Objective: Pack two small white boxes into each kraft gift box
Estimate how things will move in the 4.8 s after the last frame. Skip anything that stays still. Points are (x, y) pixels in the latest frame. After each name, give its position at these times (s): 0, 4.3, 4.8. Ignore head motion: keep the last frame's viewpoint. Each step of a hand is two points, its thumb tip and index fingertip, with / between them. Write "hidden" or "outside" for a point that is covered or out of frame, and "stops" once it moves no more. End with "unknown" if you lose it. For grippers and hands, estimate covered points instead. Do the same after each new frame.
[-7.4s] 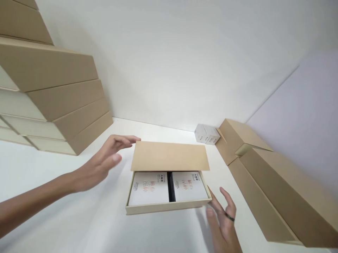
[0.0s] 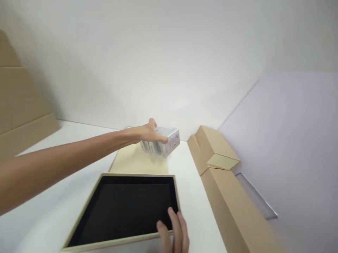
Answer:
small white box: (150, 144) (105, 224) (105, 224)
small white box: (160, 143) (137, 195) (155, 212)
small white box: (170, 141) (50, 174) (50, 174)
left hand: (166, 141)/(155, 127) (137, 173)/(120, 191) (153, 208)/(145, 198)

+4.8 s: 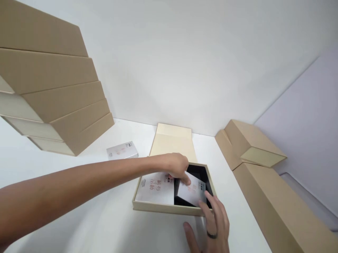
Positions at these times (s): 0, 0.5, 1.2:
small white box: (123, 151) (123, 151) (132, 140)
left hand: (191, 186)/(182, 178) (195, 191)/(180, 182) (129, 150)/(123, 135)

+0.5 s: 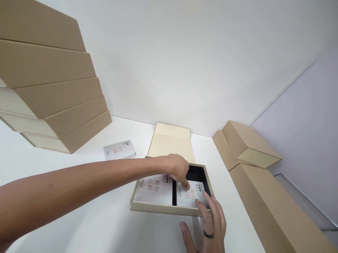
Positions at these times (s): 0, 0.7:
small white box: (119, 150) (129, 138)
left hand: (192, 191)/(177, 182) (126, 148)/(121, 134)

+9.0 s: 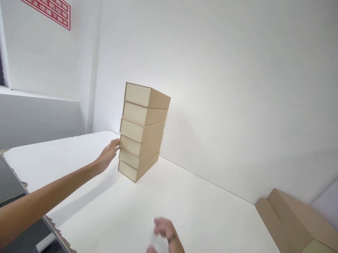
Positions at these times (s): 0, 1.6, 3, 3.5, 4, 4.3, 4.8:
kraft gift box: (144, 114) (136, 110) (148, 114) (148, 114) hidden hidden hidden
kraft gift box: (146, 96) (135, 95) (153, 105) (153, 105) hidden hidden hidden
stack of kraft gift boxes: (139, 149) (131, 141) (173, 159) stops
row of small white boxes: hidden hidden (241, 219) (251, 225) (246, 212) (236, 195) (236, 192)
left hand: (120, 138)/(124, 141) (116, 141)/(123, 142) (139, 208)/(140, 205) (230, 246)/(222, 207) (226, 215)/(225, 194) (221, 198)/(220, 184) (221, 193)/(219, 178)

